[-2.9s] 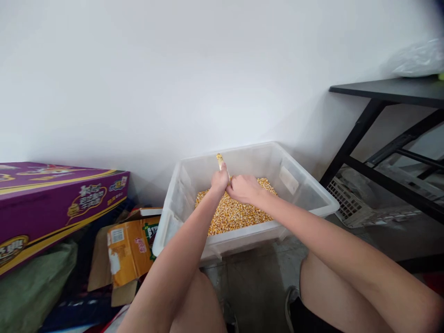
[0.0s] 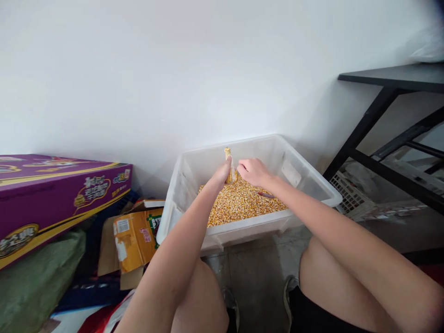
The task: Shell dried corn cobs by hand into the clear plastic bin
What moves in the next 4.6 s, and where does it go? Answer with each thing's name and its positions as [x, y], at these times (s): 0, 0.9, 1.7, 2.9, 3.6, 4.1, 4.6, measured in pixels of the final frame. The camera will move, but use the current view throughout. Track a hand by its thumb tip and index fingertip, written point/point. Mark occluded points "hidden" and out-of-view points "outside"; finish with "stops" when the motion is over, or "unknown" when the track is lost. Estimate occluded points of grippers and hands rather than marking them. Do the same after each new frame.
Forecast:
dried yellow corn cob: [230, 166] [247, 165] [247, 167] [247, 169] [248, 163] stops
left hand: [230, 155]/[236, 167] [241, 156]/[244, 169] [244, 159]/[247, 174] [247, 165]/[240, 183] [248, 164]/[241, 179] [245, 165]/[239, 178] [247, 169]/[243, 175]
right hand: [240, 167]/[242, 174] [243, 151]/[237, 157] [245, 154]/[247, 156] [243, 158]/[246, 159] [244, 155]/[247, 157] stops

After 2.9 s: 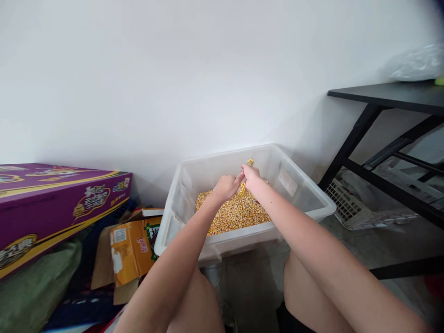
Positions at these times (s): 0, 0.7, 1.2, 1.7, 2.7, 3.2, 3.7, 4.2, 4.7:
dried yellow corn cob: [245, 178] [246, 172] [244, 172] [245, 172] [248, 172] stops
left hand: [245, 175]/[238, 192] [245, 173]/[239, 187] [243, 175]/[237, 187] [245, 178]/[242, 184] [244, 173]/[243, 180] [235, 174]/[238, 180] [242, 181]/[240, 182] [238, 180]/[235, 185] [244, 182]/[236, 188]
right hand: [241, 167]/[244, 168] [242, 164]/[245, 166] [242, 164]/[244, 166] [243, 163]/[245, 165] [251, 162]/[252, 164] [252, 164]/[253, 165] [254, 163]/[255, 164] stops

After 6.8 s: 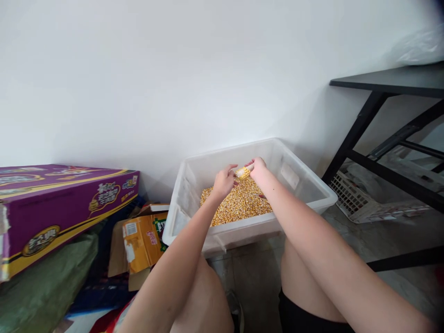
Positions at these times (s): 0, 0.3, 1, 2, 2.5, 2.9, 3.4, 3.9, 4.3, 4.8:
dried yellow corn cob: [248, 170] [248, 170] [246, 168] [245, 170] [238, 168] [245, 185] [238, 187] [234, 187] [240, 185] [243, 185]
left hand: [235, 170]/[239, 166] [247, 175]/[245, 168] [246, 174]/[240, 184] [239, 170]/[238, 180] [230, 182]/[229, 177] [236, 185]/[242, 178] [235, 193]/[234, 189] [234, 201]/[233, 201] [235, 189]/[236, 185] [242, 190]/[242, 181]
right hand: [253, 160]/[253, 160] [249, 160]/[249, 160] [243, 162]/[243, 161] [241, 161]/[243, 161] [238, 161]/[240, 160] [249, 186]/[243, 182] [241, 192]/[242, 192] [238, 193]/[238, 190] [241, 191]/[240, 189] [243, 195]/[246, 193]

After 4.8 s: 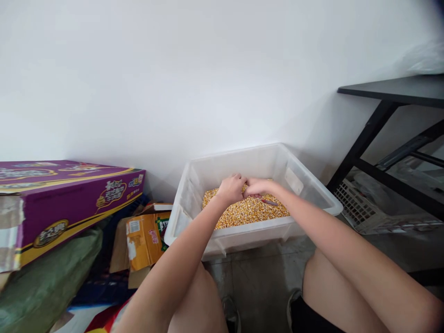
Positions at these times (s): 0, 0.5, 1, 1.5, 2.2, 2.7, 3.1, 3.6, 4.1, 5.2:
left hand: [245, 194]/[245, 185] [236, 193]/[239, 184] [232, 191]/[238, 174] [243, 195]/[244, 184] [235, 202]/[236, 200] [241, 191]/[243, 188] [232, 194]/[234, 188] [237, 198]/[236, 197] [234, 205]/[234, 203] [237, 197]/[235, 192]
right hand: [246, 200]/[248, 197] [243, 198]/[240, 188] [245, 193]/[243, 187] [242, 201]/[244, 198] [240, 192]/[239, 191] [249, 205]/[249, 204] [253, 202]/[245, 185] [246, 195]/[244, 192] [244, 197]/[242, 195] [244, 193]/[246, 198]

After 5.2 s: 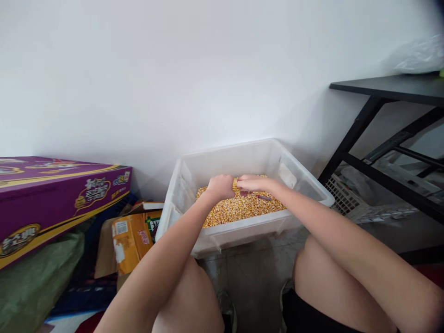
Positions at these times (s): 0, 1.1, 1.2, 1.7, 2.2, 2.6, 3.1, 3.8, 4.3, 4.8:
left hand: [232, 193]/[230, 188] [234, 195]/[231, 190] [232, 196]/[230, 191] [235, 195]/[233, 189] [233, 192]/[235, 187] [235, 196]/[235, 189] [239, 195]/[239, 188] [237, 196]/[234, 188] [236, 191]/[236, 184] [237, 192]/[236, 182]
right hand: [238, 189]/[241, 194] [238, 188]/[241, 193] [238, 189]/[239, 192] [240, 199]/[240, 191] [247, 197]/[242, 194] [246, 200]/[241, 196] [243, 205]/[246, 199] [243, 199]/[239, 193] stops

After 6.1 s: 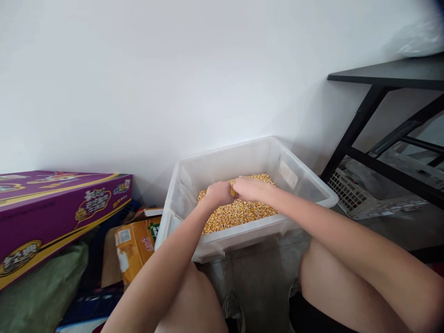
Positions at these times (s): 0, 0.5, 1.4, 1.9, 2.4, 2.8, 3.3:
dried yellow corn cob: [234, 189] [235, 199] [233, 192] [239, 194] [233, 191] [236, 191] [239, 189]
left hand: [235, 198]/[228, 194] [232, 210]/[234, 206] [226, 206]/[230, 201] [228, 204]/[231, 200] [227, 198]/[231, 195] [230, 198]/[232, 199] [239, 197]/[239, 193]
right hand: [237, 197]/[239, 194] [243, 208]/[241, 209] [235, 197]/[241, 198] [241, 192]/[239, 195] [231, 193]/[237, 196] [233, 189]/[239, 193] [236, 190]/[243, 197]

